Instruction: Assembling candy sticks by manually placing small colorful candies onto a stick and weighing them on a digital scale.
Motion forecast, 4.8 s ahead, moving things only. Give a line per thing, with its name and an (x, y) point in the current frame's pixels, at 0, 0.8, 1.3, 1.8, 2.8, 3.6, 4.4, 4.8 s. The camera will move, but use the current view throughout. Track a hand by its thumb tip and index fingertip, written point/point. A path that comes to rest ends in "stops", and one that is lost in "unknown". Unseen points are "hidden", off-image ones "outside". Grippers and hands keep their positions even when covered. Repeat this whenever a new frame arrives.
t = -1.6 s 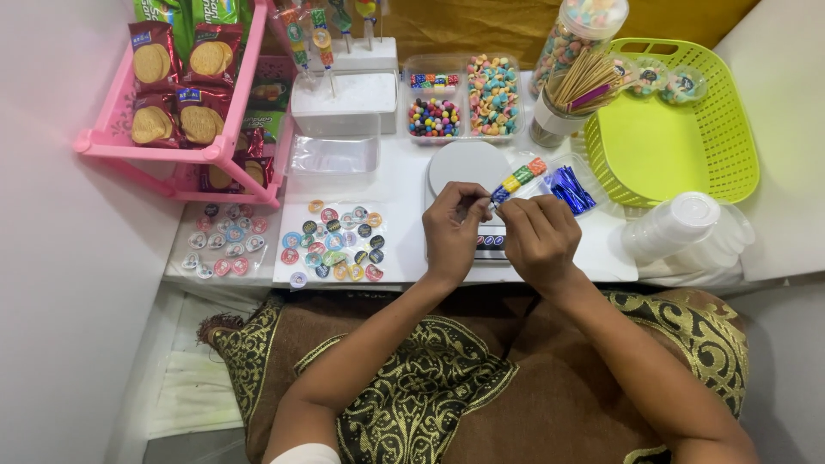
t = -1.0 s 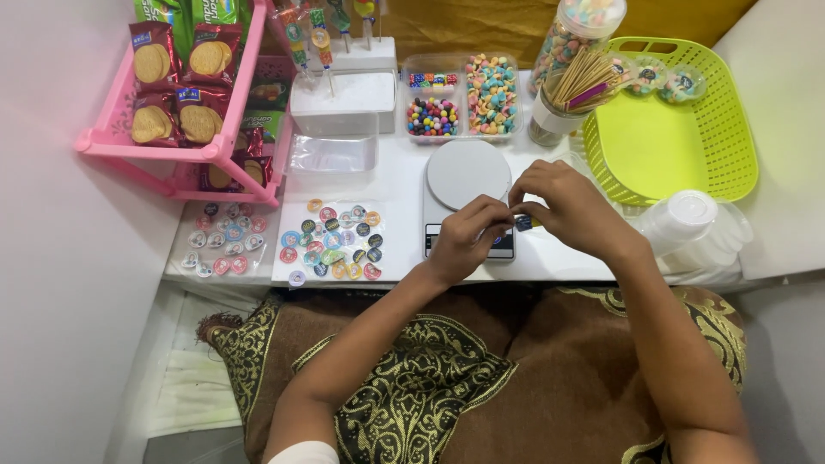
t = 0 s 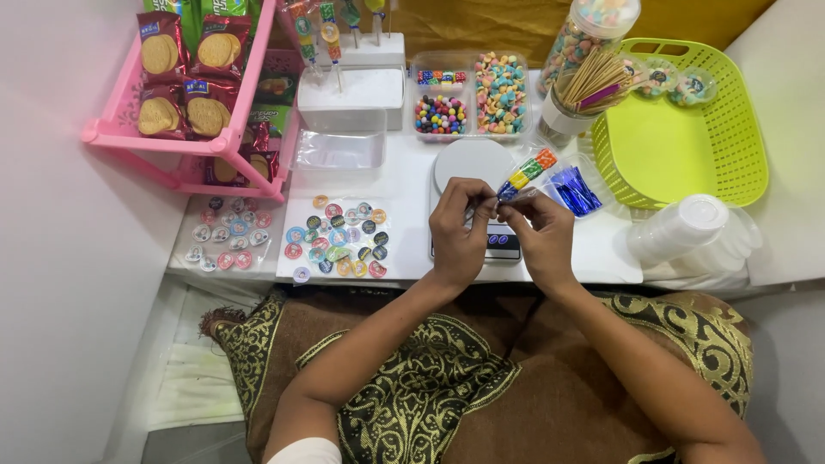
wrapped colorful candy stick: (521, 178) (511, 180) (506, 187) (499, 191) (489, 188) stops
left hand: (487, 192)/(490, 200) (487, 196)/(488, 201) (499, 195)/(497, 194) (489, 200)/(491, 200) (478, 199)/(472, 174) (476, 198)/(473, 194) (438, 170)/(441, 166) (449, 193)/(452, 182)
right hand: (500, 209)/(503, 207) (524, 189)/(518, 190) (515, 192)/(510, 196) (513, 188)/(508, 192) (502, 190)/(504, 178) (503, 189)/(511, 182) (514, 190)/(512, 198) (510, 194)/(510, 196)

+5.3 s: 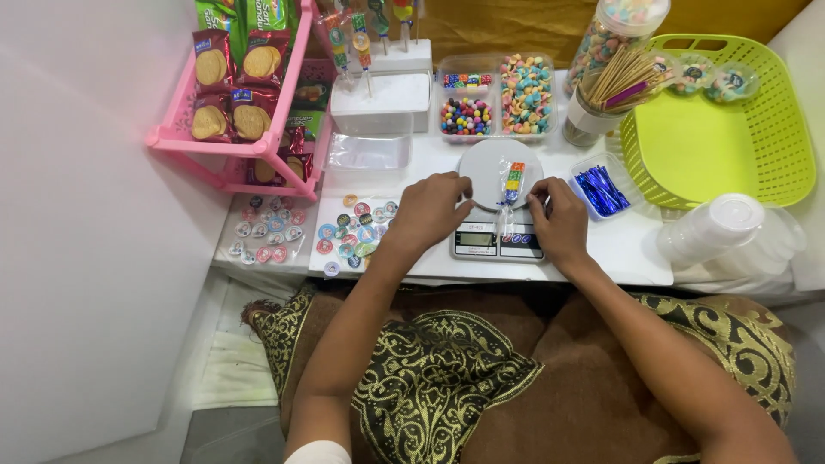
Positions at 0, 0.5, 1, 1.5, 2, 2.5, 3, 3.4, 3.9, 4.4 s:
round orange sticker: hidden hidden hidden hidden hidden hidden hidden hidden (453, 231) (473, 217)
left hand: (466, 204)/(468, 197) (383, 219)/(394, 205) (396, 228)/(402, 216) (396, 214)/(400, 212) (398, 213)/(397, 212) (397, 214)/(397, 213) (390, 206)/(391, 205) (397, 203)/(399, 202) (440, 227)/(447, 232) (449, 231)/(456, 220)
right hand: (529, 196)/(534, 195) (527, 197)/(531, 195) (527, 198)/(531, 195) (526, 199)/(530, 195) (519, 209)/(522, 203) (421, 303)/(404, 257) (420, 304)/(404, 257) (419, 297)/(409, 255) (461, 224)/(455, 206) (477, 218)/(469, 203)

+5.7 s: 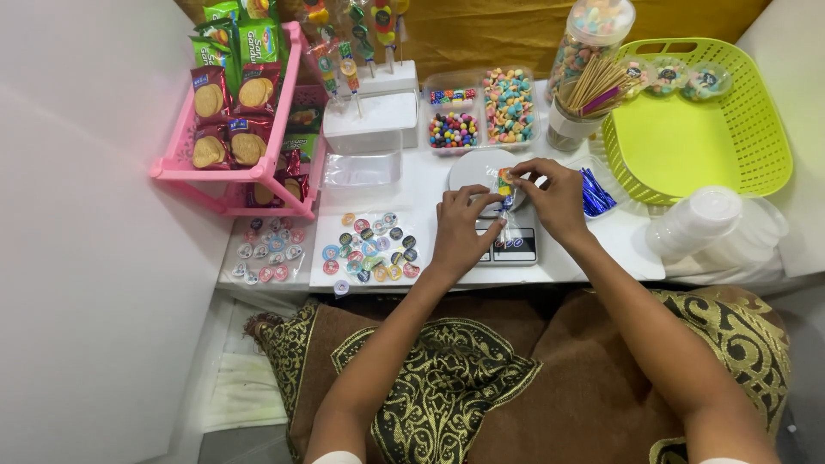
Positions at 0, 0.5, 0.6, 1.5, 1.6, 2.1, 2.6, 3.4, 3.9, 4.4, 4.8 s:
wrapped colorful candy stick: (505, 189) (505, 189) (505, 189) (505, 190) (505, 191) (505, 191) (509, 191) (488, 201) (485, 200) stops
round orange sticker: (509, 178) (505, 184) (505, 185) (507, 181) (505, 182) (507, 182) (510, 184) (488, 194) stops
left hand: (502, 220)/(502, 199) (503, 227)/(506, 198) (504, 227)/(508, 197) (503, 226)/(509, 195) (502, 226)/(509, 195) (503, 226)/(509, 196) (503, 229)/(510, 198) (483, 197)/(466, 190) (483, 195)/(475, 199) (492, 201)/(484, 184) (490, 197)/(482, 184)
right hand: (514, 180)/(511, 170) (509, 184)/(504, 179) (509, 184)/(504, 179) (511, 180)/(507, 176) (510, 181)/(507, 179) (515, 178)/(513, 173) (517, 182)/(525, 154) (494, 191)/(502, 171) (485, 195)/(496, 171) (487, 197)/(495, 172) (486, 200)/(495, 179)

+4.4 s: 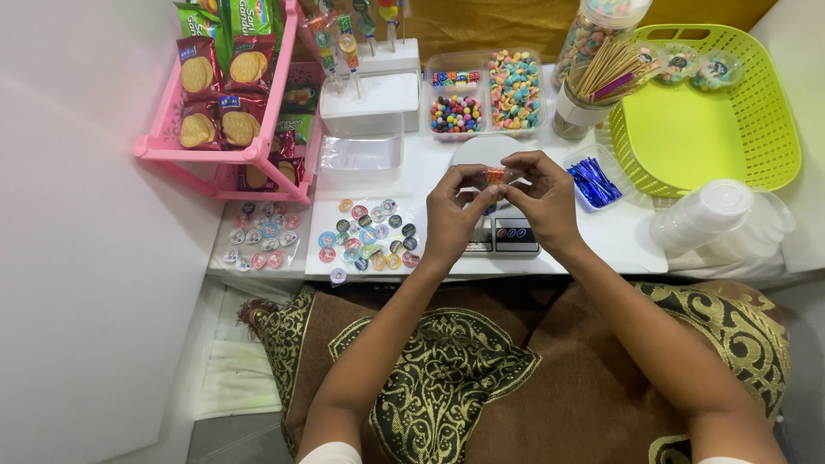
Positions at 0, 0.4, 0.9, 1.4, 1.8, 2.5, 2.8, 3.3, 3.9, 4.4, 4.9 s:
wrapped colorful candy stick: (494, 191) (490, 195) (493, 193) (501, 182) (477, 161) (500, 157) (478, 147) (427, 101) (375, 33) (370, 35) (376, 41)
round orange sticker: (495, 187) (493, 187) (495, 186) (505, 175) (480, 150) (506, 145) (482, 134) (428, 90) (376, 21) (369, 23) (378, 30)
left hand: (501, 189)/(492, 171) (498, 185)/(490, 172) (494, 187)/(488, 169) (505, 206)/(497, 191) (481, 182)/(475, 168) (492, 196)/(487, 185) (479, 185)/(474, 178) (429, 140)/(425, 131) (380, 69)/(378, 66) (377, 73)/(376, 68) (377, 79)/(374, 67)
right hand: (495, 185)/(504, 159) (493, 189)/(504, 167) (499, 185)/(511, 165) (510, 173)/(524, 154) (484, 200)/(492, 180) (491, 197)/(495, 190) (502, 185)/(499, 182) (518, 179)/(518, 171) stops

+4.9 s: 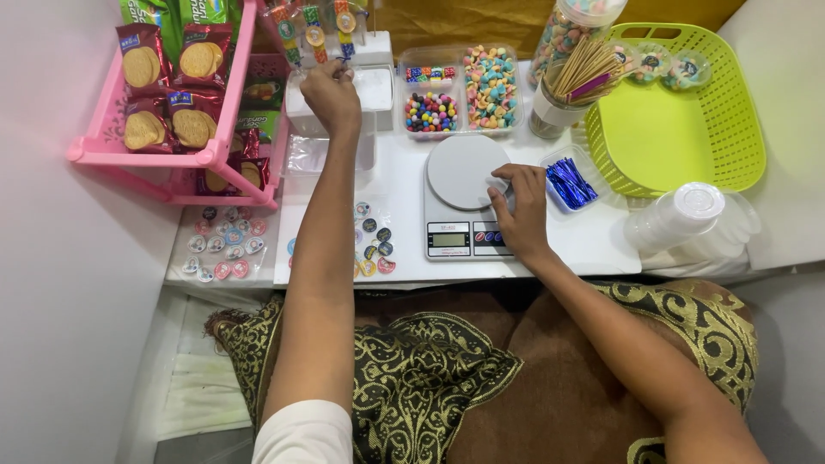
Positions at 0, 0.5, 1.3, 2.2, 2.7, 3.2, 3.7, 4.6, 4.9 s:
left hand: (346, 75)/(343, 61) (346, 78)/(343, 66) (349, 77)/(347, 76) (342, 80)/(342, 78) (339, 80)/(338, 78) (380, 126)/(375, 104) (464, 214)/(449, 178) stops

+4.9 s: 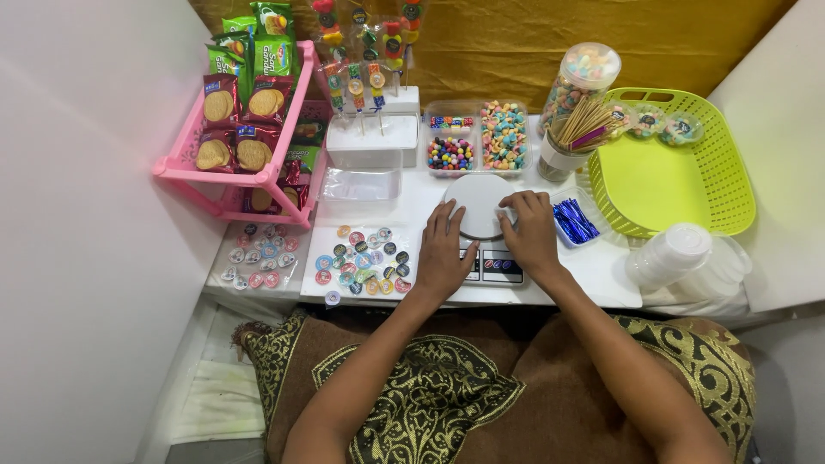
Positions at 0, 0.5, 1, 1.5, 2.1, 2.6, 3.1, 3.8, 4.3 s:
bare wooden skewer: hidden hidden hidden hidden (589, 133) (621, 136) (550, 187) (523, 208) (525, 236)
left hand: (476, 242)/(464, 208) (475, 241)/(464, 209) (475, 241)/(464, 209) (476, 241)/(463, 209) (475, 242)/(464, 209) (476, 240)/(462, 208) (477, 242)/(464, 209) (474, 238)/(479, 235) (468, 237)/(470, 232)
right hand: (501, 215)/(501, 207) (560, 178)/(561, 150) (582, 168)/(583, 142) (594, 163)/(596, 137) (587, 158)/(603, 114) (655, 142)/(677, 121) (569, 175)/(585, 156) (521, 203)/(513, 204) (506, 216)/(495, 214)

